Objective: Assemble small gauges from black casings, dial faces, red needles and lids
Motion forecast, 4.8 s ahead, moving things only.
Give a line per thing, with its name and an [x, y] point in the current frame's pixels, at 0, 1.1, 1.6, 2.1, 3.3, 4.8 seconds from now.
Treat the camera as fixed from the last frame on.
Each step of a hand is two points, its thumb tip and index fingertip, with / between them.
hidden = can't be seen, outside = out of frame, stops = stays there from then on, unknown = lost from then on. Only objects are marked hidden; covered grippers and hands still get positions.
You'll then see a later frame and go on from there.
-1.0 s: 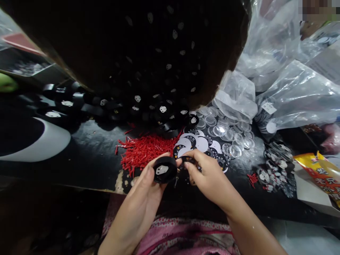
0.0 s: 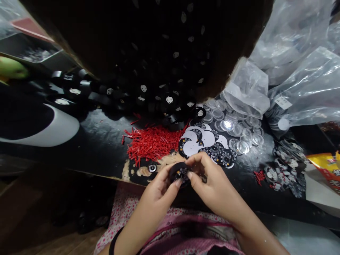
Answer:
black round casing: [179, 174] [162, 165] [172, 159] [176, 162] [182, 164] hidden
black printed dial face: [182, 175] [163, 166] [173, 159] [178, 164] [183, 164] hidden
red needle: hidden [183, 162] [175, 166] hidden [183, 164] hidden
translucent plastic lid bag: [246, 89] [246, 89] [246, 89] [246, 89] [246, 89] [261, 79]
left hand: [181, 176]/[182, 164] [162, 164]/[167, 156] [171, 161]/[168, 148] [180, 166]/[179, 156] [177, 164]/[174, 152] unknown
right hand: [189, 172]/[186, 166] [181, 162]/[182, 163] [178, 167]/[180, 172] [184, 168]/[187, 176] [241, 152]/[238, 140] [277, 85]/[269, 84]

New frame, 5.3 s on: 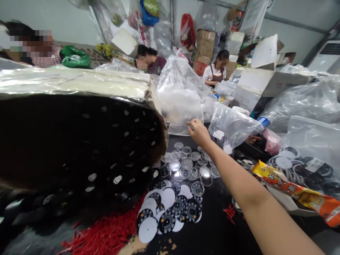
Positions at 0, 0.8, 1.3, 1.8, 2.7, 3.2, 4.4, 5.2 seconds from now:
pile of red needles: [106, 232] [114, 232] stops
pile of dial faces: [169, 208] [160, 211] [156, 214] stops
black round casing: hidden hidden [112, 185] outside outside outside outside outside
black printed dial face: hidden hidden hidden [147, 233] [155, 237] outside outside outside
right hand: [187, 128]/[185, 124] outside/[145, 226] [159, 229]/[150, 227] outside [155, 232]/[147, 225] [144, 247]/[146, 252] [134, 241]/[137, 239] outside

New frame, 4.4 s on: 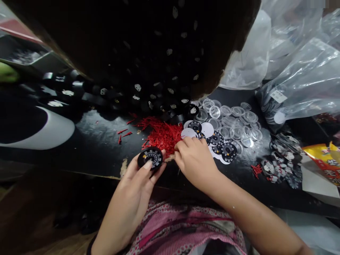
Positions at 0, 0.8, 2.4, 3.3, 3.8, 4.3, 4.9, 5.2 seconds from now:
black round casing: [150, 159] [161, 154] [183, 160] [191, 166] [155, 195] hidden hidden hidden
black printed dial face: [151, 158] [163, 154] [187, 160] hidden hidden hidden hidden hidden
clear round lid: hidden hidden [220, 142] [192, 164] hidden hidden hidden hidden
black round casing: hidden hidden hidden hidden hidden [184, 115] [168, 161] [173, 159]
black printed dial face: hidden hidden hidden hidden hidden hidden [191, 147] [198, 149]
left hand: [151, 157]/[153, 148] [165, 154]/[163, 142] [176, 160]/[180, 151] [195, 169]/[195, 155] [153, 197]/[155, 178] [149, 177]/[152, 162] [161, 159]/[162, 152] [163, 154]/[173, 152]
right hand: [177, 150]/[177, 150] [182, 160]/[182, 163] [215, 140]/[210, 141] [196, 148]/[194, 160] [177, 148]/[178, 155] [187, 117]/[187, 113] [193, 152]/[193, 140] [199, 149]/[199, 145]

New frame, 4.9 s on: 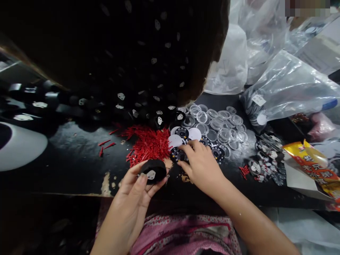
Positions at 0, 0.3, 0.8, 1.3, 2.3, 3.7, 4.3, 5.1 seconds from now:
black round casing: [153, 172] [158, 169] [165, 170] [169, 175] [144, 170] [148, 168] [163, 169] [163, 172]
black printed dial face: [180, 154] [186, 157] [169, 172] [171, 177] [145, 170] [148, 167] [163, 169] [164, 172]
red needle: hidden hidden hidden hidden hidden [162, 164] [163, 174] [164, 174]
left hand: [145, 171]/[147, 163] [147, 166]/[159, 162] [162, 175]/[165, 161] [164, 176]/[170, 163] [140, 169]/[144, 159] [148, 169]/[152, 167] [162, 173]/[162, 160] [164, 176]/[166, 164]
right hand: [181, 160]/[181, 147] [186, 156]/[186, 153] [172, 166]/[173, 168] [175, 167]/[180, 169] [161, 165]/[164, 167] [167, 168]/[165, 169] [169, 174]/[170, 180] [172, 179]/[173, 182]

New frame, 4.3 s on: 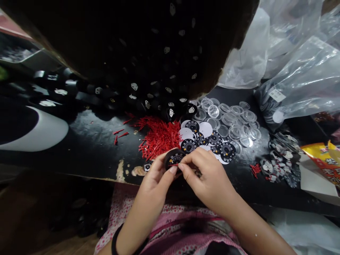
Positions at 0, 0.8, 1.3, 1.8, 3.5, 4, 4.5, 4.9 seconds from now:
black round casing: hidden hidden hidden hidden hidden [156, 107] [152, 143] [162, 162]
black printed dial face: hidden hidden hidden hidden hidden hidden [190, 147] [199, 146]
right hand: [181, 165]/[182, 171] [184, 170]/[185, 174] [186, 162]/[187, 164] [233, 136]/[229, 129] unknown

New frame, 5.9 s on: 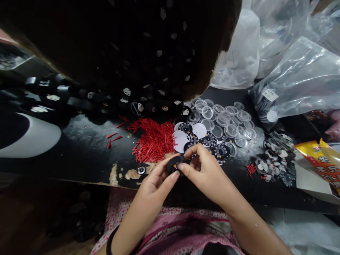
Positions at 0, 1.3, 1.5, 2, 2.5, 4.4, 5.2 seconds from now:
black round casing: [176, 165] [155, 164] [158, 163] [147, 165] [164, 161] [171, 159] [184, 177]
black printed dial face: [178, 166] [156, 164] [160, 164] [163, 164] [166, 164] [172, 159] [136, 192]
red needle: hidden [158, 170] [164, 170] [171, 168] hidden [171, 159] hidden
clear round lid: hidden hidden hidden hidden hidden [228, 143] [185, 174]
left hand: [178, 171]/[177, 157] [153, 166]/[153, 155] [160, 166]/[161, 155] [151, 171]/[148, 148] [166, 168]/[166, 155] [164, 155]/[175, 149] [187, 178]/[187, 161]
right hand: [181, 164]/[186, 160] [165, 168]/[165, 175] [169, 168]/[168, 173] [177, 169]/[177, 174] [172, 168]/[173, 173] [216, 143]/[216, 145] [189, 156]/[186, 166]

